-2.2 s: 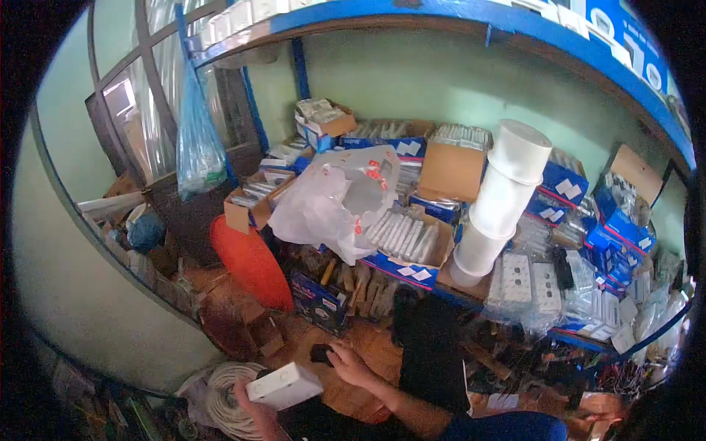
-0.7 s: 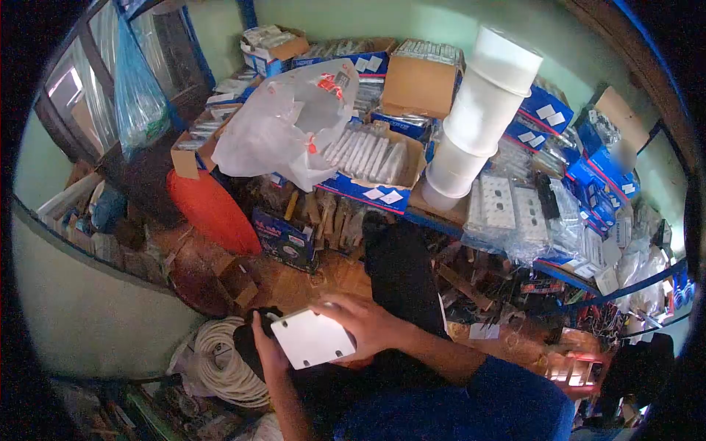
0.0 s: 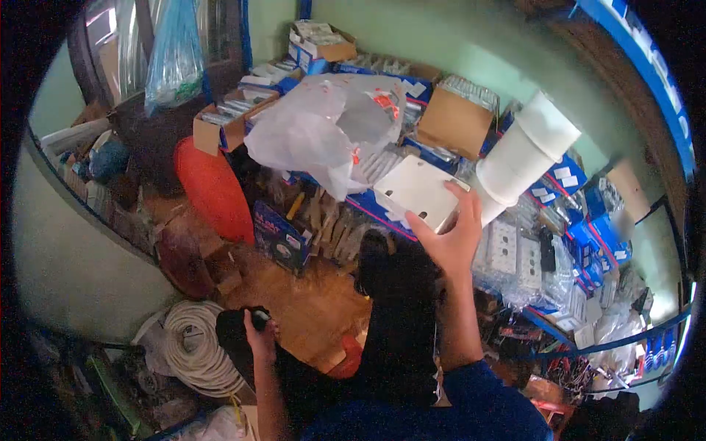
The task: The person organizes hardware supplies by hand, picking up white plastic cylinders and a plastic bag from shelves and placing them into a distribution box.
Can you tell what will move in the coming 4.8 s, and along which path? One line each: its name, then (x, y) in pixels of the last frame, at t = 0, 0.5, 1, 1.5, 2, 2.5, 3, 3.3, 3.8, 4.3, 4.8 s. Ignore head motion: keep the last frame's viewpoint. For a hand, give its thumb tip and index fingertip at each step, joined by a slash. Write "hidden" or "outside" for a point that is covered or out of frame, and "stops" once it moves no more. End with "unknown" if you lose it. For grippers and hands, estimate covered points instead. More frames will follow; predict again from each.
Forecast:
white rectangular electrical box: (421, 193) (407, 176) stops
black cleaning cloth: (259, 320) (253, 320) (258, 317) (258, 320) (261, 319) (257, 322) (258, 320) (266, 322) (285, 333) (290, 348) (289, 343)
white plastic pipe cap: (547, 125) (547, 125) (547, 125) (547, 125) (547, 125) (547, 125) (547, 125) (547, 125) (547, 125) (548, 123) (568, 101)
left hand: (245, 313)/(260, 312) (237, 314)/(260, 318) (244, 309)/(263, 312) (245, 312)/(261, 314) (251, 312)/(267, 314) (251, 313)/(268, 318) (255, 312)/(271, 319) (251, 314)/(257, 317) (286, 324)/(289, 326) (290, 332)/(293, 333) (276, 325)/(286, 328)
right hand: (418, 216)/(453, 189) (411, 185)/(438, 173) (421, 198)/(433, 188) (607, 47)/(615, 39) unknown

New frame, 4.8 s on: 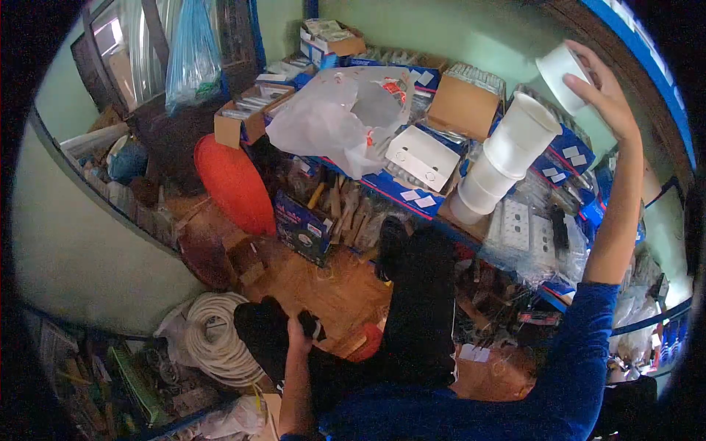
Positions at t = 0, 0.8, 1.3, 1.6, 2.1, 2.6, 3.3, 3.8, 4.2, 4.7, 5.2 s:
black cleaning cloth: (310, 325) (298, 275) (334, 293) (337, 296) (323, 284) (289, 285) (309, 259) (337, 268) (336, 260) (344, 274) (338, 280)
white plastic pipe cap: (564, 77) (326, 282) (333, 289) (334, 286) (335, 280) (325, 322) (325, 297) (313, 296) (333, 292) (317, 303) (317, 309)
left hand: (297, 308)/(308, 310) (309, 279)/(296, 254) (326, 298)/(327, 275) (335, 299)/(332, 279) (335, 290)/(332, 265) (286, 296)/(278, 275) (286, 291)/(283, 276) (276, 295)/(300, 281) (327, 299)/(318, 292) (286, 288)/(298, 310) (282, 292)/(299, 312)
right hand: (569, 81)/(566, 47) (353, 260)/(321, 256) (354, 266)/(320, 261) (356, 269)/(324, 258) (351, 273)/(330, 249) (347, 301)/(316, 273) (340, 271)/(330, 261) (332, 269)/(337, 257) (339, 271)/(342, 262) (335, 281)/(340, 286) (327, 287)/(325, 276)

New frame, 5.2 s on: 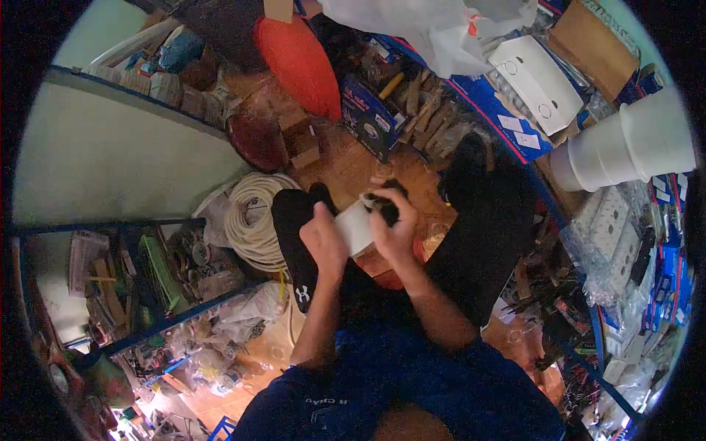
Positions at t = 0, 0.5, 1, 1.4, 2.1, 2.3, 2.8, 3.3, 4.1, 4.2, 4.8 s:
black cleaning cloth: (387, 202) (355, 220) (368, 203) (362, 207) (382, 215) (393, 206) (380, 217) (376, 207) (361, 217) (369, 210) (358, 214)
white plastic pipe cap: (354, 228) (340, 234) (337, 230) (339, 230) (353, 232) (365, 234) (351, 238) (343, 235) (333, 240) (339, 237) (329, 240)
left hand: (313, 203)/(330, 229) (321, 207)/(328, 232) (316, 209)/(327, 220) (329, 212)/(332, 208) (332, 190)/(337, 223) (337, 202)/(337, 229) (319, 209)/(329, 233) (305, 208)/(324, 227) (304, 206)/(315, 232) (310, 207)/(320, 233) (305, 211)/(318, 229)
right hand: (371, 207)/(372, 192) (351, 223)/(337, 210) (347, 226)/(338, 213) (351, 227)/(339, 211) (372, 223)/(365, 209) (377, 216)/(373, 204) (370, 227)/(360, 215) (368, 221)/(366, 190) (347, 238)/(337, 209) (350, 232)/(342, 204) (342, 241)/(330, 223)

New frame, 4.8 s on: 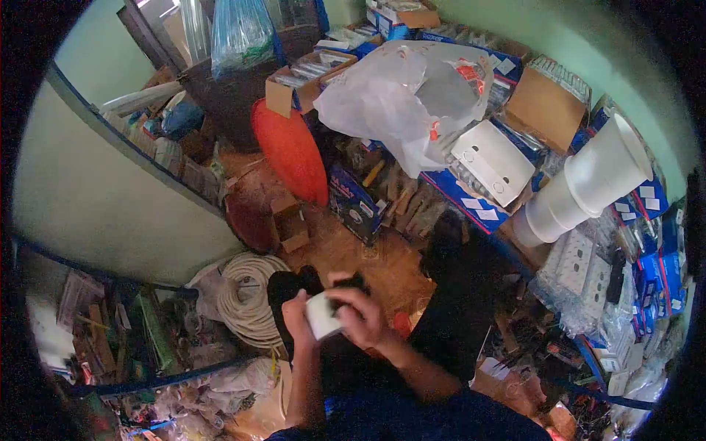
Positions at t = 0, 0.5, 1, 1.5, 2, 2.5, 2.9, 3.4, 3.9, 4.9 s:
black cleaning cloth: (350, 291) (371, 283) (363, 293) (351, 296) (317, 285) (340, 294) (345, 285) (328, 288) (349, 250) hidden
white plastic pipe cap: (324, 314) (340, 306) (346, 311) (342, 318) (343, 314) (363, 307) (377, 293) (374, 297) (406, 288) (375, 284)
left hand: (303, 290)/(315, 305) (310, 278)/(323, 297) (323, 281)/(332, 301) (334, 288)/(342, 282) (309, 275)/(311, 273) (340, 284)/(339, 276) (341, 274)/(346, 264) (328, 277)/(339, 270) (366, 232)/(342, 212) (326, 168)/(317, 155)
right hand: (337, 313)/(327, 298) (360, 289)/(353, 283) (347, 308)/(343, 297) (343, 309)/(334, 299) (340, 307)/(348, 282) (374, 287)/(375, 297) (399, 274)/(392, 288) (403, 277)/(387, 273) (439, 268)/(427, 269) (403, 278)/(391, 283)

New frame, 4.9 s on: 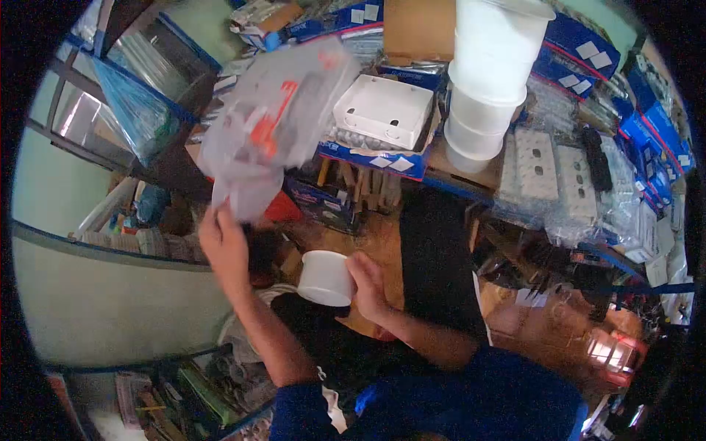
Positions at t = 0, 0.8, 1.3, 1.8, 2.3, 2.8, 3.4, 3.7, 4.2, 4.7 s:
black cleaning cloth: hidden hidden hidden hidden hidden hidden hidden hidden (320, 300) (345, 294)
white plastic pipe cap: (328, 278) (317, 315) (326, 332) (327, 296) (317, 284) hidden hidden hidden hidden hidden
translucent white plastic bag with red print: (274, 121) (289, 278) (304, 288) (300, 288) (323, 283) (335, 298) (313, 296) (342, 282) (359, 277) (369, 286)
left hand: (222, 207)/(219, 199) (266, 319)/(262, 306) (268, 321)/(271, 318) (281, 325)/(280, 318) (294, 326)/(299, 322) (310, 323)/(313, 318) (298, 309)/(299, 303) (314, 292)/(315, 289) (334, 275)/(333, 274) (353, 280)/(348, 282)
right hand: (350, 262)/(344, 271) (313, 287)/(297, 284) (314, 310)/(318, 313) (329, 280)/(336, 278) (312, 306)/(312, 299) (334, 302)/(334, 282) (322, 291)/(320, 281) (347, 270)/(346, 263) (344, 266)/(343, 264) (346, 261)/(345, 257)

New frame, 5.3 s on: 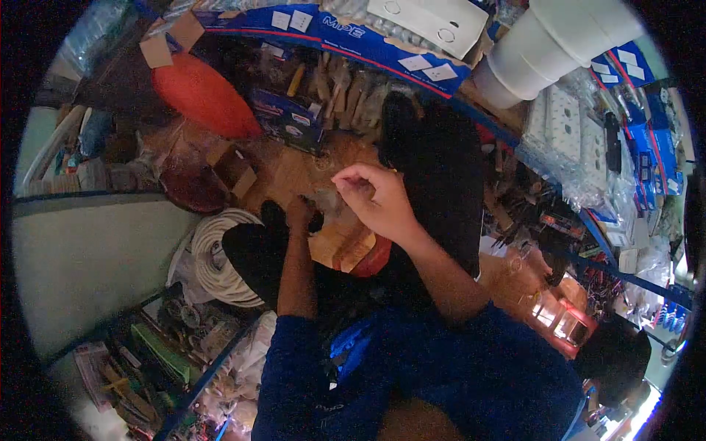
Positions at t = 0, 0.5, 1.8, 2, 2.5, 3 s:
black cleaning cloth: (310, 217) (273, 214) outside (176, 70) (226, 276) (177, 351)
white plastic pipe cap: (579, 20) (579, 20) (579, 20) (579, 20) (603, 3) (280, 119)
translucent white plastic bag with red print: (336, 209) (310, 187) outside stops
left hand: (314, 207)/(306, 205) (279, 176)/(276, 178) outside (170, 68)/(174, 73) (254, 230)/(240, 219) (243, 225)/(233, 216)
right hand: (341, 185)/(340, 182) (339, 186)/(336, 182) (381, 180)/(378, 168) (584, 121)/(598, 110) unknown

